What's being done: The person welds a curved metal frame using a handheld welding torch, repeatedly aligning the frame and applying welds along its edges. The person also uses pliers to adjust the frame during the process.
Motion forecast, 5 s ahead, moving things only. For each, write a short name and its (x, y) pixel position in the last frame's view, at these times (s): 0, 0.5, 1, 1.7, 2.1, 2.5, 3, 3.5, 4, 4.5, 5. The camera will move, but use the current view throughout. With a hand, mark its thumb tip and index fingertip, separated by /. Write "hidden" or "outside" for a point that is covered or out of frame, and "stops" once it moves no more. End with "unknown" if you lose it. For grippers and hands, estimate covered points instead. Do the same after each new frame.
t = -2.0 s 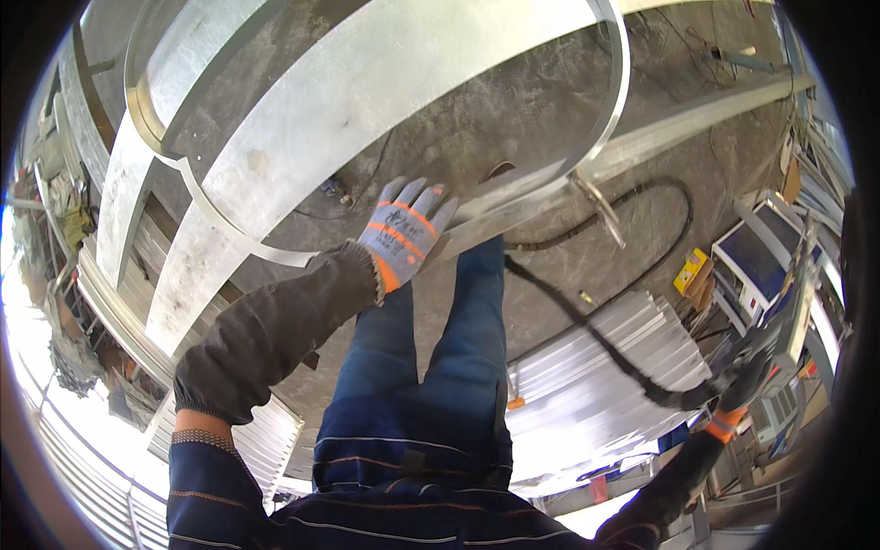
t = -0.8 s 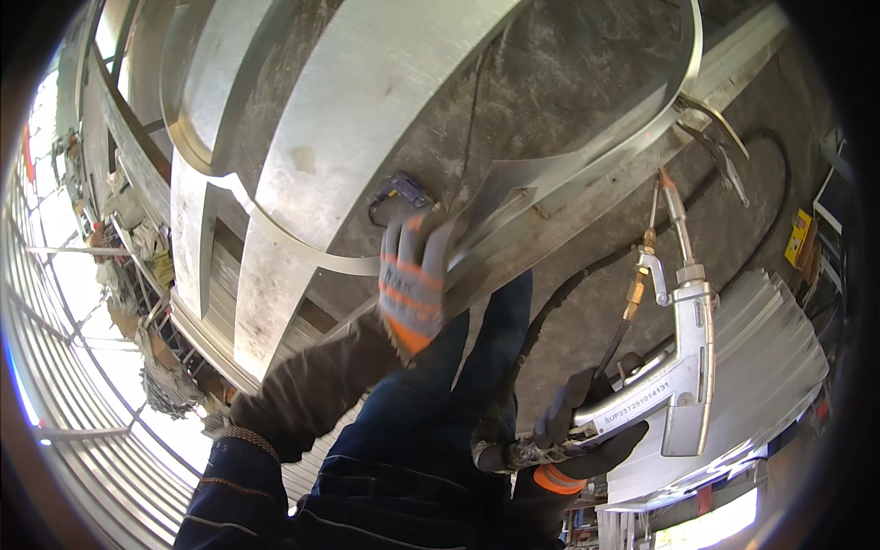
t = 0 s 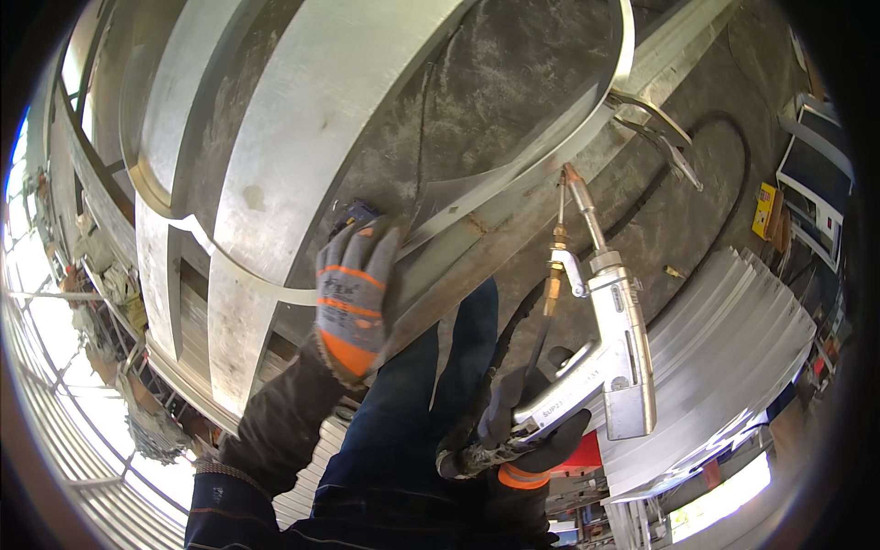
silver handheld welding torch: (617, 337) (610, 331) (617, 329) (624, 323) (617, 335) (627, 328) (627, 320) (624, 316) (622, 319) (625, 332) (622, 331)
scalloped metal ring frame with edge strip: (557, 148) (562, 152) (561, 149) (582, 161) (566, 148) (575, 155) stops
left hand: (382, 270)/(392, 223) (476, 199)/(481, 174) (457, 219)/(475, 170) (493, 220)/(506, 165) (504, 196)/(512, 164) (499, 220)/(513, 179) (504, 220)/(523, 175) (496, 224)/(516, 177) (502, 223)/(516, 179) (496, 222)/(506, 168) (496, 224)/(506, 168)
right hand: (596, 414)/(521, 380) (592, 417)/(498, 389) (597, 405)/(517, 373) (605, 398)/(525, 379) (581, 395)/(512, 385) (606, 390)/(525, 396) (603, 390)/(549, 358) (595, 392)/(562, 340) (594, 392)/(560, 338) (605, 408)/(552, 358) (597, 405)/(560, 349)

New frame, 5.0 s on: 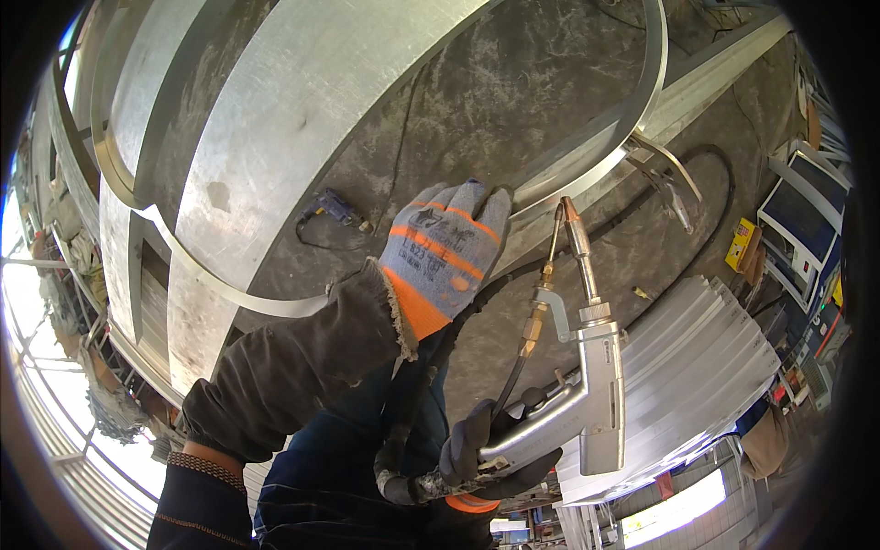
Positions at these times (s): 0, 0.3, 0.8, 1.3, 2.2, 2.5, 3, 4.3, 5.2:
scalloped metal ring frame with edge strip: (577, 184) (572, 184) (552, 194) (564, 187) (575, 187) (572, 186) (574, 185) (566, 192) (582, 193)
left hand: (482, 251)/(503, 193) (471, 255)/(480, 197) (379, 290)/(379, 257) (404, 277)/(397, 227) (457, 224)/(469, 195) (437, 235)/(473, 194) (457, 223)/(475, 191) (449, 236)/(481, 194) (445, 236)/(495, 196)
right hand: (566, 442)/(536, 387) (559, 443)/(525, 397) (560, 430)/(491, 434) (577, 440)/(493, 415) (548, 426)/(525, 384) (556, 423)/(534, 377) (560, 430)/(524, 382) (575, 452)/(495, 428) (548, 426)/(527, 384)

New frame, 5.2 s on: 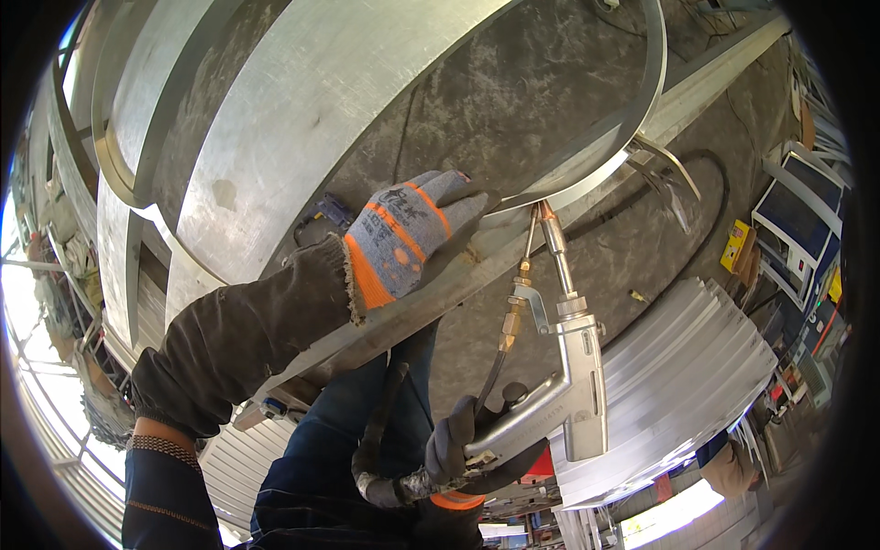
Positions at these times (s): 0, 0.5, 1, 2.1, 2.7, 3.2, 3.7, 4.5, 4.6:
silver handheld welding torch: (580, 364) (577, 366) (576, 394) (558, 375) (555, 374) (551, 396) (535, 395) (535, 389) (534, 388)
scalloped metal ring frame with edge strip: (571, 192) (570, 192) (565, 198) (562, 199) (567, 199) (559, 202) stops
left hand: (437, 236)/(485, 196) (444, 234)/(483, 195) (438, 236)/(471, 193) (438, 235)/(455, 195) (457, 203)/(462, 177) (439, 231)/(445, 204) (415, 242)/(431, 208) (426, 236)/(439, 209) (428, 230)/(443, 203)
right hand: (541, 423)/(519, 381) (540, 421)/(517, 378) (546, 451)/(492, 420) (529, 431)/(475, 389) (517, 431)/(491, 385) (534, 455)/(457, 429) (504, 451)/(443, 407) (505, 441)/(463, 397) (504, 441)/(462, 397)

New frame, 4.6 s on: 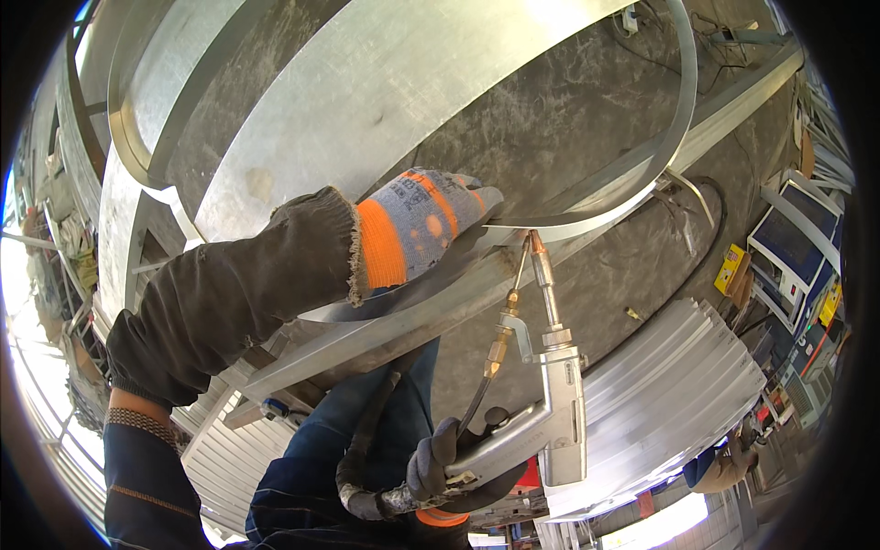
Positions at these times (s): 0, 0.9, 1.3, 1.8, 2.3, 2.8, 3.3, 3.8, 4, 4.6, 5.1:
silver handheld welding torch: (561, 393) (575, 403) (572, 404) (563, 395) (564, 387) (559, 389) (544, 386) (593, 454) (569, 453) (557, 426) (566, 437)
scalloped metal ring frame with edge strip: (588, 224) (576, 222) (580, 226) (583, 224) (581, 225) (578, 228) (577, 226) (576, 235) (580, 227) (564, 229) (571, 243)
left hand: (471, 239)/(485, 214) (474, 232)/(492, 199) (480, 235)/(509, 204) (473, 239)/(490, 210) (483, 230)/(456, 212) (485, 235)/(456, 213) (481, 235)/(454, 214) (444, 288)/(443, 233) (402, 309)/(396, 275) (416, 322)/(404, 282) (449, 360)/(435, 317)
right hand: (530, 445)/(496, 402) (546, 457)/(502, 406) (548, 454)/(486, 422) (540, 445)/(471, 426) (528, 436)/(501, 397) (521, 432)/(452, 439) (523, 443)/(442, 427) (554, 505)/(509, 471) (535, 499)/(526, 478) (537, 475)/(526, 459) (543, 477)/(518, 469)

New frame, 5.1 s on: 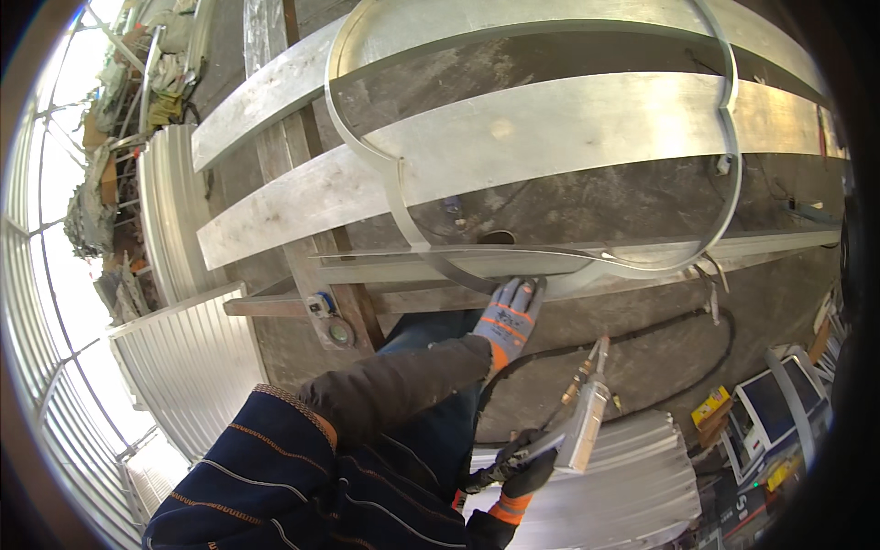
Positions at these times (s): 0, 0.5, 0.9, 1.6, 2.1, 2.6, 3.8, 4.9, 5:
silver handheld welding torch: (584, 417) (557, 417) (589, 394) (613, 417) (606, 428) (602, 410) (656, 404) (592, 378) (588, 378)
right hand: (555, 446)/(533, 437) (533, 439)/(525, 435) (575, 415)/(558, 418) (604, 431)/(583, 432) (591, 441)/(571, 443) (587, 430)/(568, 432) (621, 444)/(603, 412) (566, 420)/(551, 369) (564, 420)/(548, 370)

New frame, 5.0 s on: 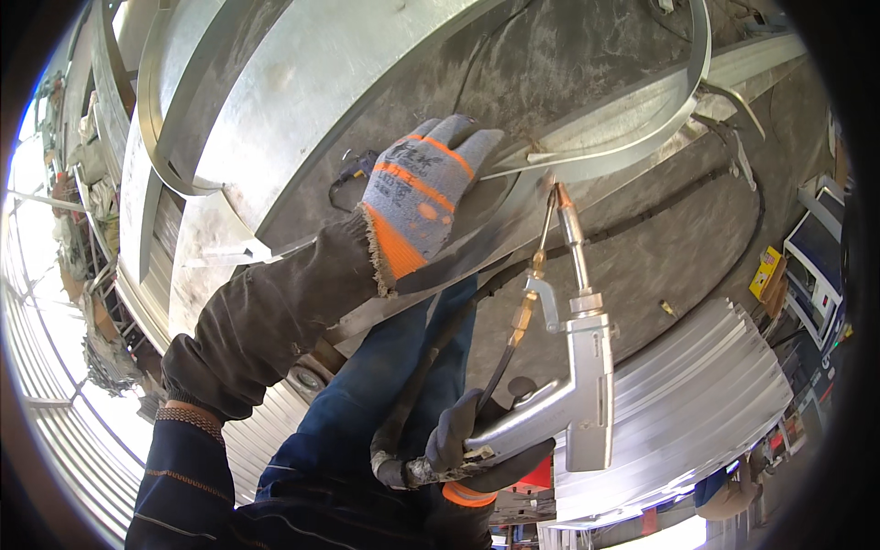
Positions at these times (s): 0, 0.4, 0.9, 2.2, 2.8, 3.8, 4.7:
silver handheld welding torch: (587, 368) (589, 365) (587, 366) (593, 354) (588, 368) (579, 368) (661, 418)
scalloped metal ring frame with edge strip: (612, 161) (621, 164) (622, 169) (625, 161) (630, 167) (623, 172) (603, 144)
left hand: (477, 183)/(493, 136) (471, 190)/(493, 154) (467, 203)/(498, 153) (496, 164)/(490, 143) (494, 182)/(493, 162) (497, 190)/(494, 167) (509, 191)/(469, 156)
right hand: (565, 442)/(510, 382) (580, 440)/(483, 400) (564, 429)/(504, 380) (566, 433)/(481, 378) (562, 426)/(462, 416) (558, 435)/(455, 411) (630, 467)/(588, 444)

